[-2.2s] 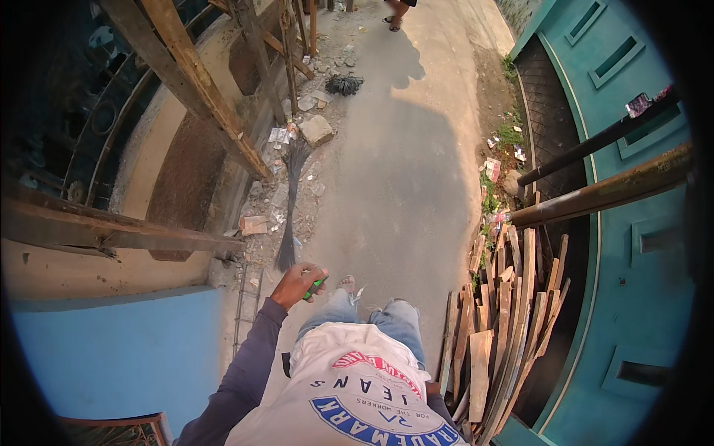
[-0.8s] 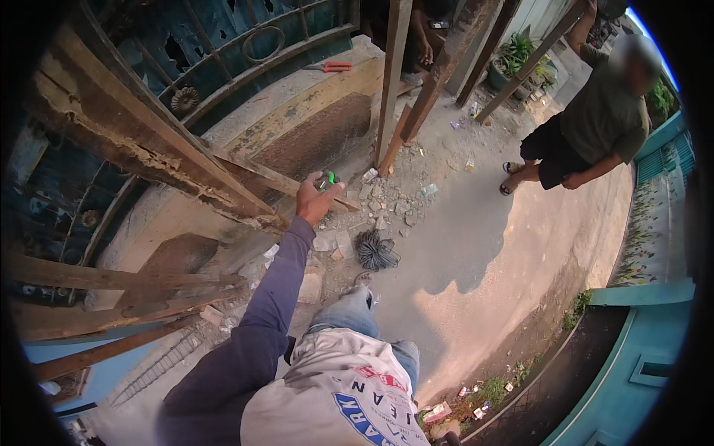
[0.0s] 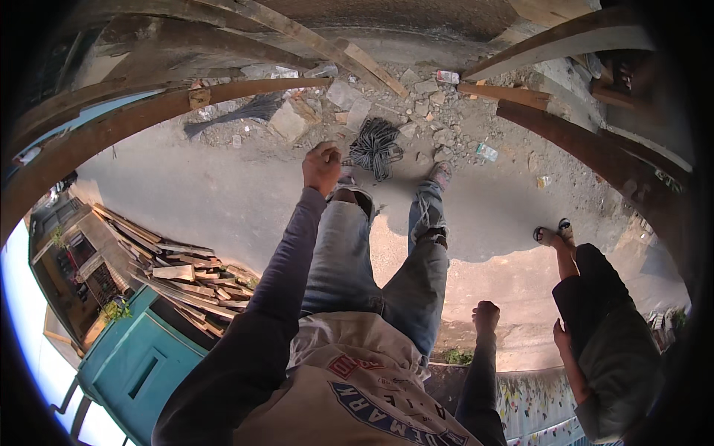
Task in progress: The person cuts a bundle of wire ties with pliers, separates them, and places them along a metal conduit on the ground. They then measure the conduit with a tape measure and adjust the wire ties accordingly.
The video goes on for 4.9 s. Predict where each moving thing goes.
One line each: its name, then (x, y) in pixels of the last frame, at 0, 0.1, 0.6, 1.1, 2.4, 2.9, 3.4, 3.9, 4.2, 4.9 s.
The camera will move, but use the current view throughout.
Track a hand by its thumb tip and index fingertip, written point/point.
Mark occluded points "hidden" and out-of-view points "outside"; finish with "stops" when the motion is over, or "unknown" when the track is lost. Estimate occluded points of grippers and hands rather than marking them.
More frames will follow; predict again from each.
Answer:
left hand: (338, 146)/(336, 140) (341, 199)/(339, 194) (322, 230)/(319, 229) (253, 209)/(260, 207) (37, 158)/(34, 131) unknown
right hand: (476, 303)/(471, 307) (498, 276)/(492, 280) (349, 205)/(348, 209) (438, 199)/(434, 202) (450, 206)/(449, 205) outside unknown

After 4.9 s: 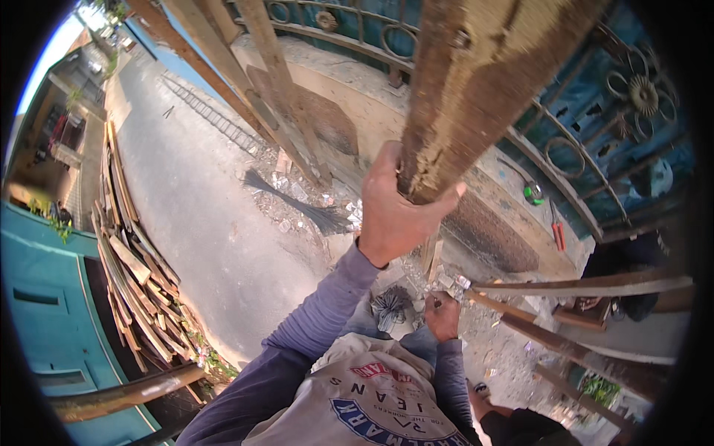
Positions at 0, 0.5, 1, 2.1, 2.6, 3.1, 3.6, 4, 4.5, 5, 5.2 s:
orange-handled cutting pliers: (556, 229) hidden hidden hidden hidden (554, 221) (450, 276) (388, 301) (377, 296) (394, 278) (397, 262)
left hand: (457, 188)/(426, 147) (353, 251)/(342, 241) (375, 312)/(364, 316) (362, 273)/(359, 274) (332, 305)/(329, 306) (365, 327)/(365, 330) (389, 331)/(388, 334) (390, 293)/(396, 298) (375, 283)/(380, 289) (389, 264)/(392, 269) (392, 257)/(394, 261)
right hand: (430, 297)/(431, 294) (427, 363)/(422, 367) (394, 323)/(400, 321) (381, 302)/(387, 301) (448, 285)/(455, 281) (550, 222)/(558, 217) (526, 259)/(534, 252) (398, 309)/(399, 299) (390, 301)/(389, 306) (401, 289)/(402, 289) (405, 275)/(405, 273)

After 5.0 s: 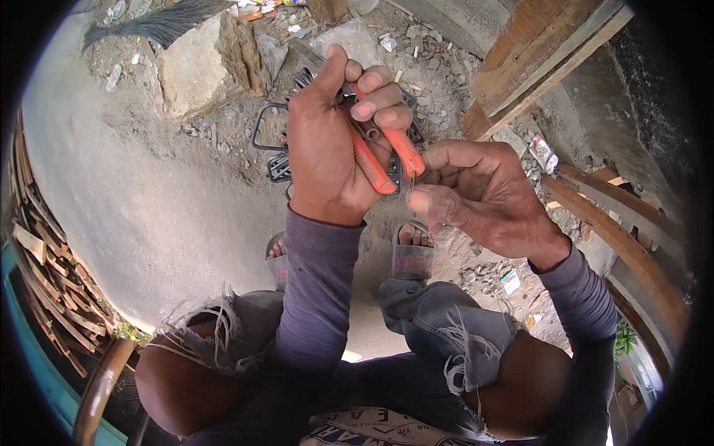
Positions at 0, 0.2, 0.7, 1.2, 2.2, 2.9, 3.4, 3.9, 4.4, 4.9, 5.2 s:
orange-handled cutting pliers: (364, 125) (379, 29) (368, 143) (404, 201) (388, 183) (394, 176) (400, 173) (408, 178) (394, 167) (392, 169) (384, 161)
large bundle of rectangular steel wire ties: (340, 128) (340, 128) (340, 128) (340, 128) (341, 122) (337, 113) (340, 120) (341, 116) (328, 127) (332, 122) (338, 120)
left hand: (326, 52)/(347, 75) outside (334, 105)/(359, 112) (389, 171)/(408, 176) (326, 139)/(335, 155) (335, 126)/(329, 153) (333, 132)/(333, 154) (343, 137)/(349, 150) (349, 185)/(337, 183) (368, 183)/(376, 193) (353, 180)/(364, 196)
right hand: (414, 198)/(413, 194) (473, 101)/(457, 87) (426, 175)/(449, 173) (434, 249)/(410, 178) (393, 207)/(394, 201) (403, 197)/(417, 206) (409, 197)/(429, 210) (403, 193)/(409, 206) (383, 179)/(404, 186) (385, 180)/(406, 183) (369, 173)/(395, 178)

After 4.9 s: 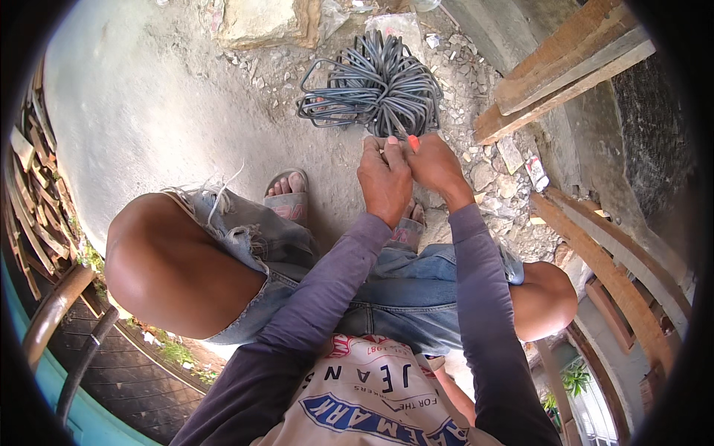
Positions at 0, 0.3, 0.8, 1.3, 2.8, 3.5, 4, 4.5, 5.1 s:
orange-handled cutting pliers: (411, 140) (404, 132) (398, 134) (403, 145) (389, 147) (510, 150) (535, 177) (549, 182) (463, 188)
small bunch of rectangular steel wire ties: hidden hidden hidden hidden hidden (346, 121) (335, 108) (354, 123) (332, 184)
left hand: (394, 139)/(396, 151) (382, 134)/(385, 151) (371, 141)/(379, 158) (380, 137)/(386, 157) (370, 129)/(366, 154) (353, 133)/(329, 118) (342, 129)/(327, 102) (366, 135)/(356, 122) (334, 161)/(334, 173)
right hand: (404, 146)/(418, 157) (391, 138)/(409, 151) (390, 143)/(411, 155) (394, 155)/(400, 168) (382, 149)/(379, 161) (497, 170)/(517, 167) (509, 190)/(520, 174) (520, 190)/(533, 182) (449, 197)/(458, 195)

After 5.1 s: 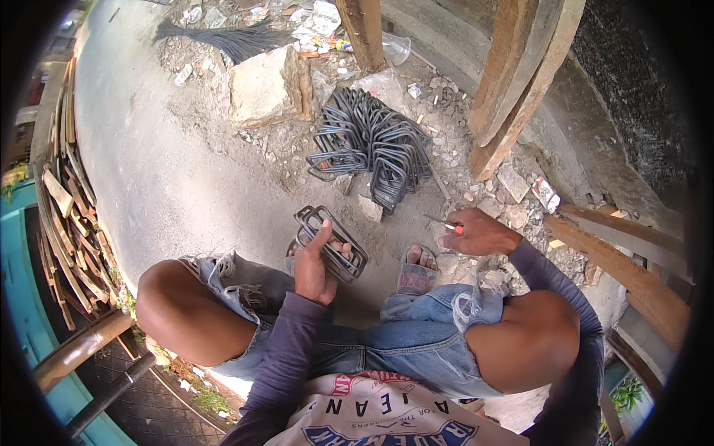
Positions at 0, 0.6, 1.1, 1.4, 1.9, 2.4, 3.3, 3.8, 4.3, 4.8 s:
orange-handled cutting pliers: (453, 227) (405, 215) (378, 230) (399, 216) (400, 231) (429, 227) (411, 242) stops
small bunch of rectangular steel wire ties: (330, 242) (366, 255) (369, 259) (380, 260) (392, 266) (344, 247) (334, 244) (339, 251) stops
left hand: (329, 221)/(331, 232) (381, 246)/(379, 254) (381, 252)/(382, 255) (400, 254)/(401, 260) (402, 259)/(405, 262) (356, 232)/(361, 236) (335, 228)/(339, 228) (346, 237)/(353, 237) stops
right hand: (447, 239)/(458, 235) (402, 211)/(387, 226) (373, 231)/(369, 239) (393, 208)/(391, 236) (388, 220)/(391, 232) (428, 221)/(439, 224) (378, 178)/(382, 164) (345, 163)/(345, 158) (359, 156)/(358, 150) (354, 146)/(368, 98)

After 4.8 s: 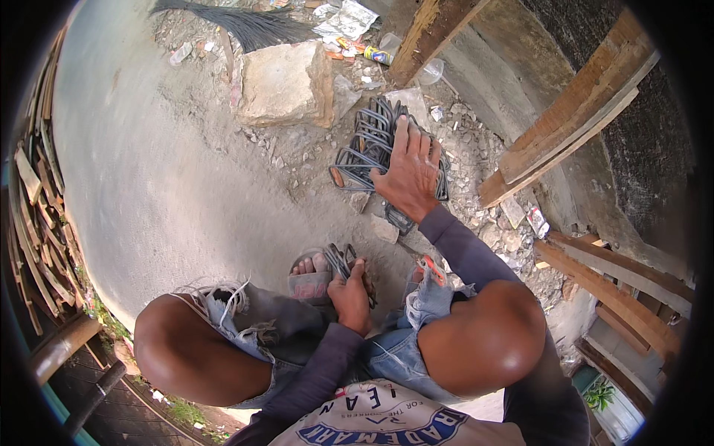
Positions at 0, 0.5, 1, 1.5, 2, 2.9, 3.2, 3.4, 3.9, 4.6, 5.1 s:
small bunch of rectangular steel wire ties: (350, 274) (350, 275) (356, 266) (354, 259) (357, 256) (353, 271) (349, 269) (342, 260) (356, 267) (232, 221) (273, 207)
left hand: (360, 261)/(365, 264) (361, 260)/(365, 266) (341, 252)/(374, 246) (344, 245)/(375, 238) (361, 246)/(369, 238) (361, 251)/(364, 256) (347, 245)/(356, 248) (349, 247)/(353, 250) (358, 250)/(359, 257) (258, 206)/(246, 211) (352, 171)/(324, 141)
right hand: (380, 168)/(406, 121) (377, 163)/(374, 139) (374, 173)/(369, 147) (352, 234)/(360, 252) (361, 222)/(363, 241) (371, 189)/(373, 184) (366, 230)/(376, 225) (369, 271)/(371, 263) (421, 192)/(427, 173) (435, 228)/(434, 224) (419, 208)/(460, 166)

